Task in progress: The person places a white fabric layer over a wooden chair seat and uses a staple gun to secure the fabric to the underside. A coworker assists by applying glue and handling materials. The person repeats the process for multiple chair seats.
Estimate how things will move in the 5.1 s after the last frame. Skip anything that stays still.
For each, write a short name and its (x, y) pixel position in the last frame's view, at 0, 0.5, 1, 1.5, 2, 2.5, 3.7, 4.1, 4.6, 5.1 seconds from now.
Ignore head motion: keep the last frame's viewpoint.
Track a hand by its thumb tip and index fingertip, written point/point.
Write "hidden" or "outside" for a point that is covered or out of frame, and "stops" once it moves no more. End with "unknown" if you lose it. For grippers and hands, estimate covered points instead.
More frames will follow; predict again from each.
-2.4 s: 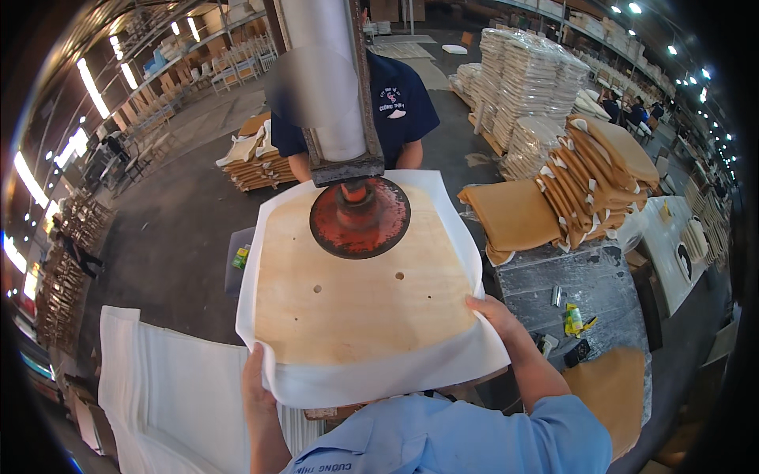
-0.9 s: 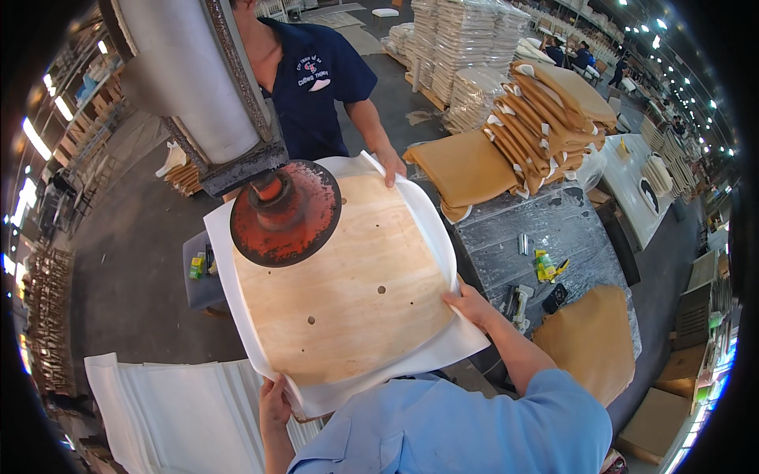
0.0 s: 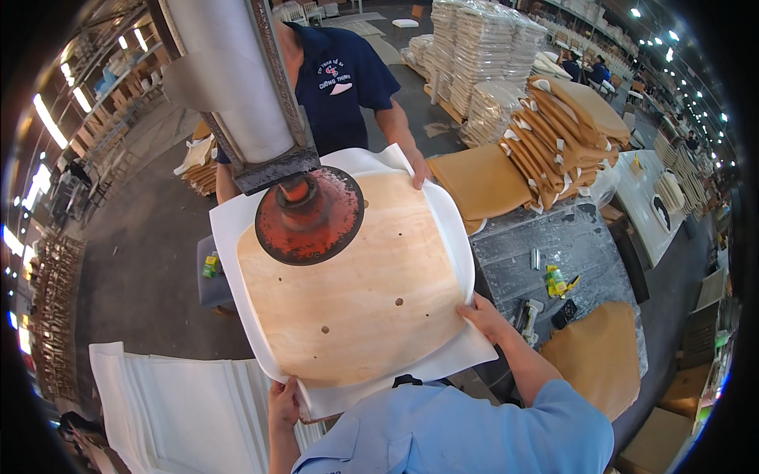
white fabric sheet: (409, 370) (412, 369) (411, 367) (408, 367) (400, 372) (399, 372) (399, 372) (398, 367) (384, 377) (384, 379)
right hand: (454, 307)/(453, 289) (453, 308)/(454, 287) (453, 309)/(453, 287) (453, 307)/(452, 289) (449, 304)/(455, 298) (448, 309)/(461, 295) (475, 291)/(473, 304) (464, 289)/(462, 298) (469, 292)/(468, 292) (468, 293)/(468, 297)

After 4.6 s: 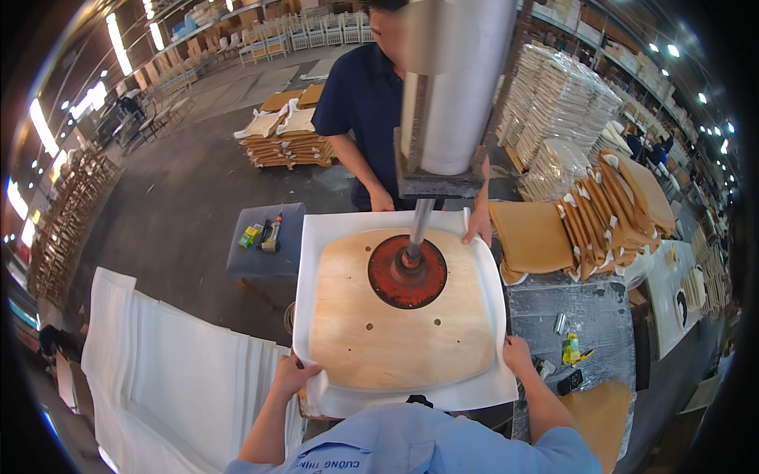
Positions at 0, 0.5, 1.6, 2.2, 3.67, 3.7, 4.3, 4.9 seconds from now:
white fabric sheet: (403, 397) (403, 399) (410, 379) stops
tan leather seat cover: hidden hidden (397, 395) (397, 395) (409, 395) (410, 397) (396, 395) (416, 392)
left hand: (323, 367)/(314, 362) (325, 367)/(311, 364) (282, 347)/(281, 353) (370, 353)/(369, 323) (474, 381)/(492, 392) (472, 379)/(492, 390) (476, 371)/(483, 380) (319, 395)/(312, 396)
right hand: (502, 339)/(500, 339) (500, 340)/(498, 343) (509, 331)/(517, 344) (424, 341)/(429, 316) (479, 381)/(485, 397) (477, 381)/(484, 398) (482, 373)/(483, 391) (405, 418)/(401, 419)

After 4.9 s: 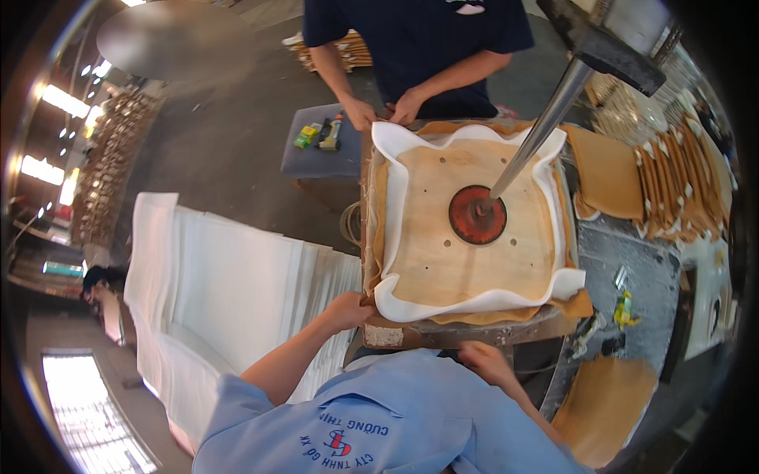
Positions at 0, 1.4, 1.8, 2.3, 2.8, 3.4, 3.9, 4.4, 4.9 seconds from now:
white fabric sheet: (480, 302) (480, 302) (480, 302) (480, 302) (480, 302) (480, 302) (480, 302) (480, 302) (451, 306)
tan leather seat cover: (480, 318) (480, 318) (476, 317) (474, 315) (504, 317) (501, 309) (519, 306) (529, 301) (532, 290)
grey pneumatic staple gun: (586, 337) (586, 337) (586, 337) (586, 337) (586, 337) (582, 335) (583, 354) (556, 370) (556, 327)
left hand: (376, 310)/(368, 310) (445, 328)/(455, 344) (433, 300)/(445, 320) (415, 302)/(425, 319) (451, 310)/(449, 312) (480, 334)/(482, 308) (504, 327)/(507, 309) (517, 308)/(514, 298) (522, 290)/(519, 283)
right hand: (464, 347)/(459, 346) (523, 306)/(512, 319) (513, 301)/(505, 320) (534, 299)/(527, 318) (583, 319)/(571, 328) (581, 330)/(586, 335) (585, 344)/(589, 342) (547, 366)/(553, 356) (539, 330)/(541, 325)

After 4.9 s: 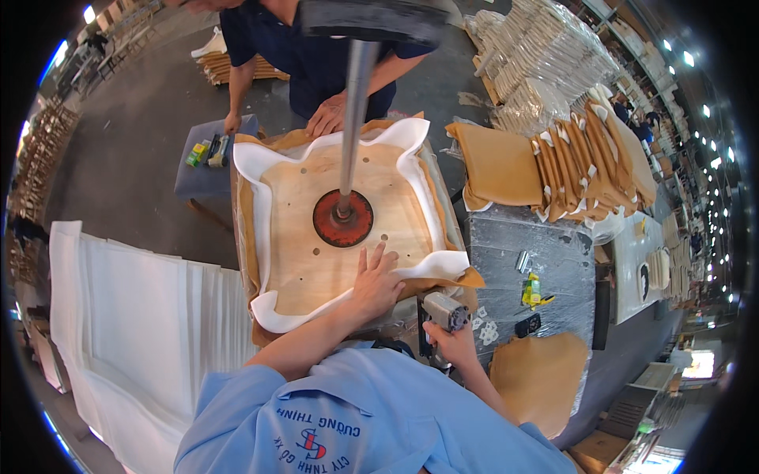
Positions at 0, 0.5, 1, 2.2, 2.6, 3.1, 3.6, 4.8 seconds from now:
white fabric sheet: (326, 310) (337, 317) (338, 316) (359, 305) (363, 298) (370, 299) (374, 299) (337, 301)
tan leather seat cover: (415, 286) (333, 330) (334, 330) (369, 310) (368, 309) (403, 285) (407, 287) (333, 311)
grey pneumatic staple gun: (442, 320) (435, 293) (431, 289) (428, 286) (429, 284) (362, 325) (357, 322) (430, 297)
left hand: (403, 287)/(399, 280) (408, 286)/(405, 280) (405, 286)/(402, 282) (337, 325)/(332, 316) (335, 311)/(329, 311) (338, 305)/(331, 306) (338, 306)/(332, 307) (398, 289)/(400, 282)
right hand: (425, 325)/(428, 319) (420, 300)/(427, 303) (418, 297)/(426, 301) (411, 291)/(420, 292) (414, 294)/(425, 293) (346, 330)/(352, 332) (340, 325)/(349, 326) (410, 301)/(421, 302)

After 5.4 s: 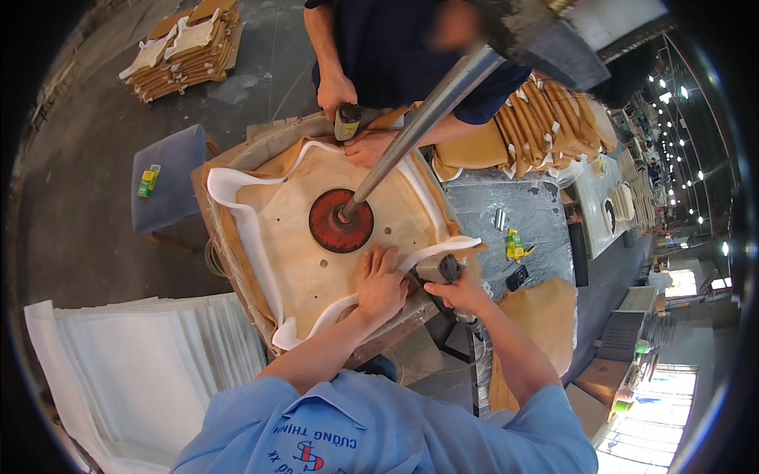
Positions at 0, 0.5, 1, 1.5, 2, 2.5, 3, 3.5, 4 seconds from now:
white fabric sheet: (344, 303) (344, 305) (342, 307) (339, 309) (334, 313) (332, 316) (331, 318) (387, 281) (395, 278)
tan leather seat cover: (344, 315) (347, 316) (344, 319) (342, 322) (418, 264) (421, 267) (420, 269) (405, 279) (414, 274)
grey pneumatic staple gun: (441, 277) (435, 281) (432, 285) (430, 292) (430, 291) (431, 290) (422, 298) (423, 306) (416, 306)
left hand: (406, 283)/(400, 278) (407, 288)/(400, 284) (404, 288)/(396, 287) (400, 292)/(393, 291) (395, 293)/(390, 289) (394, 301)/(384, 295) (386, 298)/(381, 291) (385, 308)/(375, 300) (385, 303)/(381, 299)
right hand: (424, 289)/(434, 283) (421, 292)/(430, 278) (418, 296)/(426, 284) (417, 303)/(426, 299) (415, 302)/(423, 300) (413, 303)/(420, 300) (407, 307)/(416, 304) (407, 316)/(411, 307) (401, 316)/(407, 311)

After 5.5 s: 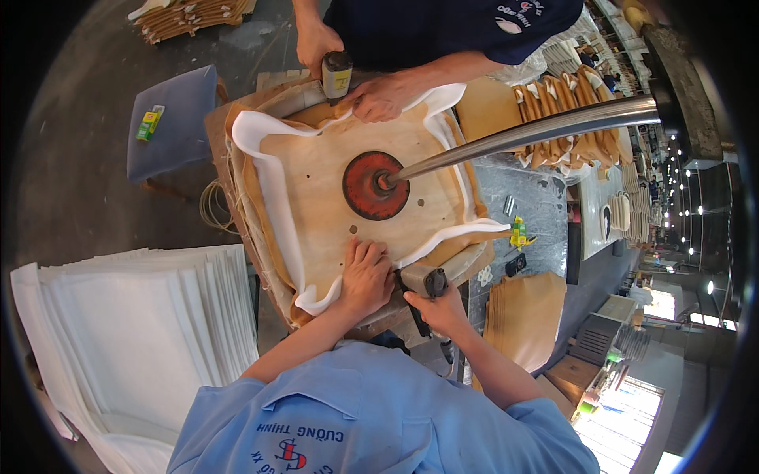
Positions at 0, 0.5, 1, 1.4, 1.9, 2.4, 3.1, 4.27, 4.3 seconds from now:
white fabric sheet: (413, 255) (410, 257) (409, 257) (399, 260) (397, 261) (410, 263) (394, 251) (406, 263) (404, 262)
tan leather seat cover: (433, 255) (429, 257) (431, 254) (427, 257) (422, 261) (420, 275) (398, 266) (410, 277) (408, 277)
grey pneumatic staple gun: (423, 287) (423, 290) (419, 288) (417, 288) (416, 291) (417, 323) (404, 312) stops
left hand: (389, 275)/(388, 268) (387, 274)/(386, 270) (385, 280)/(384, 249) (382, 279)/(370, 237) (381, 283)/(373, 238) (368, 308)/(371, 287) (296, 292)/(279, 269) (302, 308)/(293, 284) (303, 309)/(294, 285)
right hand: (407, 295)/(413, 281) (405, 300)/(409, 284) (401, 297)/(410, 277) (399, 301)/(403, 283) (397, 301)/(403, 284) (397, 330)/(413, 298) (387, 320)/(404, 289) stops

